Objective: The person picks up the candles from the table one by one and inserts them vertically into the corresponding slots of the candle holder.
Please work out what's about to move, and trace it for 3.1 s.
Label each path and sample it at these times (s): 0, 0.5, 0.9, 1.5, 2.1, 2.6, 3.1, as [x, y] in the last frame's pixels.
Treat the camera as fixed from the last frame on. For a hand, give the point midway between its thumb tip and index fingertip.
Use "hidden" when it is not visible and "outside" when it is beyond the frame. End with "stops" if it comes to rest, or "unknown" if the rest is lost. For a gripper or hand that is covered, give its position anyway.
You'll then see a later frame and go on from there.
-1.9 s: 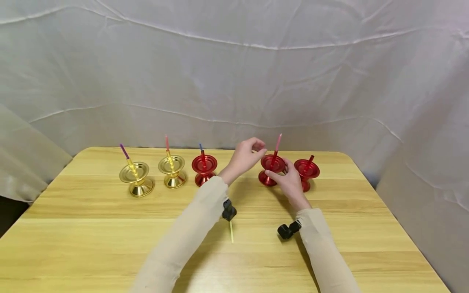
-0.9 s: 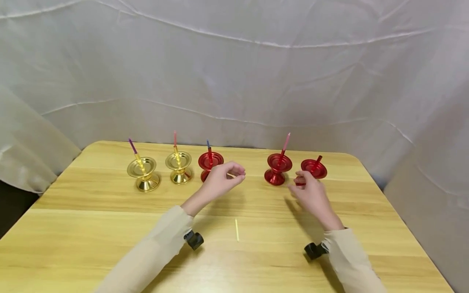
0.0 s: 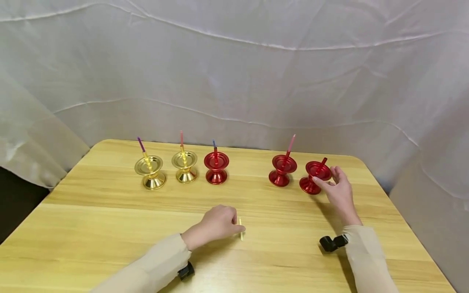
yellow candle: [241, 230] [240, 227] [245, 227] [266, 202] [313, 159] [325, 149] [328, 150]
left hand: [240, 229] [235, 228] [243, 228] [268, 203] [316, 161] [328, 150] [331, 150]

